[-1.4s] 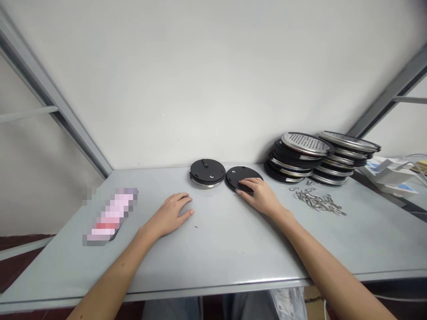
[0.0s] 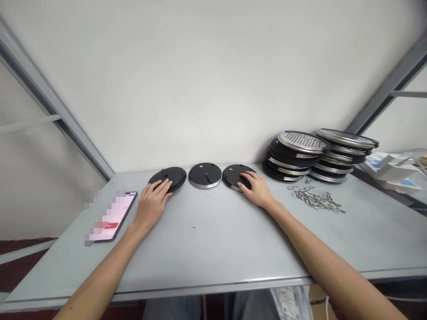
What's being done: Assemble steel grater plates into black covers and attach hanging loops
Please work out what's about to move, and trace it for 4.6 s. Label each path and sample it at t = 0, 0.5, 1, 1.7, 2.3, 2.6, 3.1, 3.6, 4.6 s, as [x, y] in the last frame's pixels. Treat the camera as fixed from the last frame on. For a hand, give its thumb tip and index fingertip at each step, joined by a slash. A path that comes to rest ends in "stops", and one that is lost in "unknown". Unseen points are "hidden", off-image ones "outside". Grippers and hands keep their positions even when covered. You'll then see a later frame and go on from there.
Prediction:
bunch of metal hanging loops: [318, 200] [318, 200] [318, 200] [318, 200] [318, 200] [318, 200] [311, 199] [300, 200] [222, 215]
left hand: [171, 191]/[174, 180] [179, 201]/[181, 192] [207, 212]/[212, 201] [208, 218]/[210, 202] stops
right hand: [239, 183]/[241, 175] [227, 203]/[220, 194] [223, 218]/[217, 199] [226, 216]/[217, 199] [270, 190]/[266, 190] [305, 188]/[308, 184] [297, 191]/[296, 189] [288, 196]/[281, 190] [219, 216]/[209, 215]

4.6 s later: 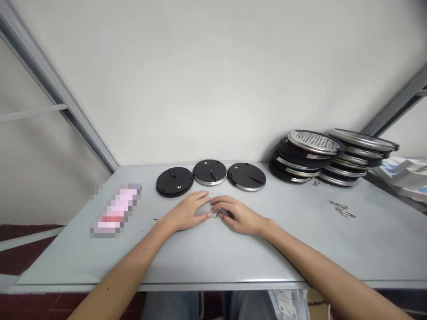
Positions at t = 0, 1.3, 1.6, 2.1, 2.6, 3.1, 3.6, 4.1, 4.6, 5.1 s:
bunch of metal hanging loops: [230, 214] [239, 209] stops
small metal hanging loop: hidden hidden [231, 200] [235, 197] [231, 198] [229, 199] [227, 199] [221, 203] stops
small metal hanging loop: hidden [211, 210] [211, 208] [210, 208] [219, 209] [223, 209] [221, 202] [218, 204] stops
left hand: [211, 215]/[214, 198] [205, 210]/[208, 211] [205, 208]/[209, 209] [206, 207]/[209, 209] [220, 214]/[221, 209] [223, 214]/[224, 214] [218, 205]/[222, 207] [216, 205]/[217, 214] [217, 205]/[219, 215] [216, 205]/[220, 201]
right hand: [223, 214]/[213, 212] [236, 206]/[230, 201] [232, 204]/[232, 205] [235, 195]/[236, 195] [233, 198]/[235, 197] [231, 205]/[235, 201] [231, 203]/[234, 200] [227, 207]/[221, 201] stops

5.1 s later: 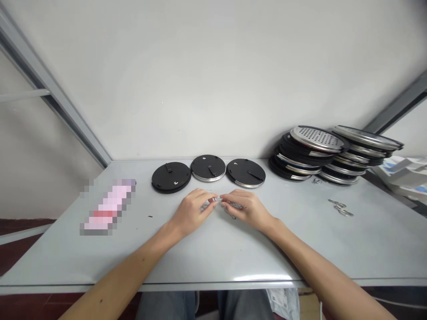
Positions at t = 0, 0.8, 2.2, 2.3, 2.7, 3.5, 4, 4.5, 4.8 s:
black round cover with strap tab: [171, 176] [171, 176] [171, 176] [171, 176] [171, 176] [171, 176] [172, 176] [187, 195] [188, 197]
small metal hanging loop: [220, 199] [219, 197] [219, 200] [219, 200] [219, 201] [226, 194] [234, 190] stops
left hand: [215, 202]/[219, 199] [215, 201]/[218, 199] [216, 205]/[213, 216] [215, 205]/[213, 216] [216, 205]/[214, 216] [219, 208]/[221, 210] [188, 190]/[186, 178] [188, 188]/[195, 182] [183, 191]/[186, 189]
right hand: [226, 204]/[219, 200] [226, 201]/[220, 193] [224, 203]/[217, 198] [224, 203]/[217, 198] [223, 203]/[217, 198] [228, 190]/[225, 193] [231, 189]/[228, 184] [230, 194]/[226, 186] [232, 195]/[227, 185]

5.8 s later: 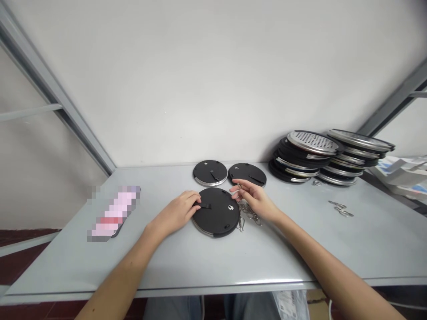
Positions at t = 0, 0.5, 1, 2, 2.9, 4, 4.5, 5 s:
black round cover with strap tab: [216, 212] [217, 211] [220, 200] [218, 205] stops
small metal hanging loop: [240, 188] [237, 189] [242, 182] [236, 187] [234, 188] [239, 181] [228, 193] [208, 199]
left hand: [199, 208]/[204, 203] [200, 227]/[203, 194] [203, 203]/[203, 192] [205, 213]/[202, 192] [208, 218]/[200, 191] [203, 220]/[205, 198] [207, 201]/[210, 198] [205, 199]/[207, 207]
right hand: [239, 188]/[232, 182] [238, 194]/[229, 185] [241, 183]/[236, 178] [236, 189]/[230, 185] [236, 191]/[229, 186] [241, 184]/[235, 179] [233, 196]/[225, 193] [215, 202]/[204, 195]

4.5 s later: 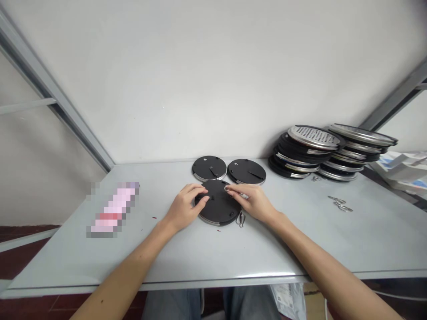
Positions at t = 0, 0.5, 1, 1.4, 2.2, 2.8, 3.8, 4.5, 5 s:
small metal hanging loop: [228, 188] [207, 194] [199, 192] [201, 193] [202, 195] [202, 194] [200, 196] [203, 198] [202, 200]
left hand: [206, 197]/[209, 194] [204, 195]/[206, 203] [196, 190]/[199, 200] [197, 191]/[199, 201] [198, 191]/[198, 203] [199, 192]/[200, 202] [206, 219]/[204, 187] [211, 219]/[208, 193] [206, 215]/[207, 192]
right hand: [232, 192]/[225, 189] [214, 198]/[203, 191] [206, 193]/[204, 196] [208, 195]/[205, 199] [207, 196]/[209, 202] [206, 196]/[210, 203] [206, 196]/[202, 197] [207, 201]/[202, 201] [207, 204]/[204, 206]

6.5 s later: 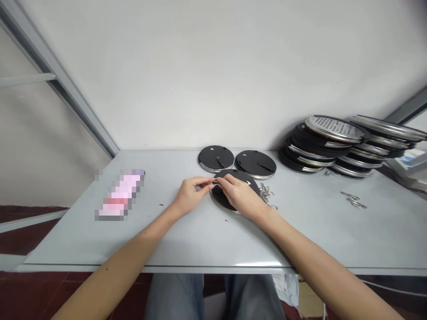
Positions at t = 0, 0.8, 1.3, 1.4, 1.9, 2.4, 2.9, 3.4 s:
left hand: [214, 185]/[217, 180] [213, 187]/[216, 183] [213, 187]/[216, 184] [214, 187]/[216, 185] [214, 185]/[214, 191] [212, 184]/[207, 195] [211, 184]/[204, 194] [213, 184]/[208, 193]
right hand: [222, 186]/[217, 185] [219, 190]/[222, 196] [219, 190]/[223, 195] [218, 189]/[222, 194] [218, 187]/[215, 187] [222, 189]/[220, 192] stops

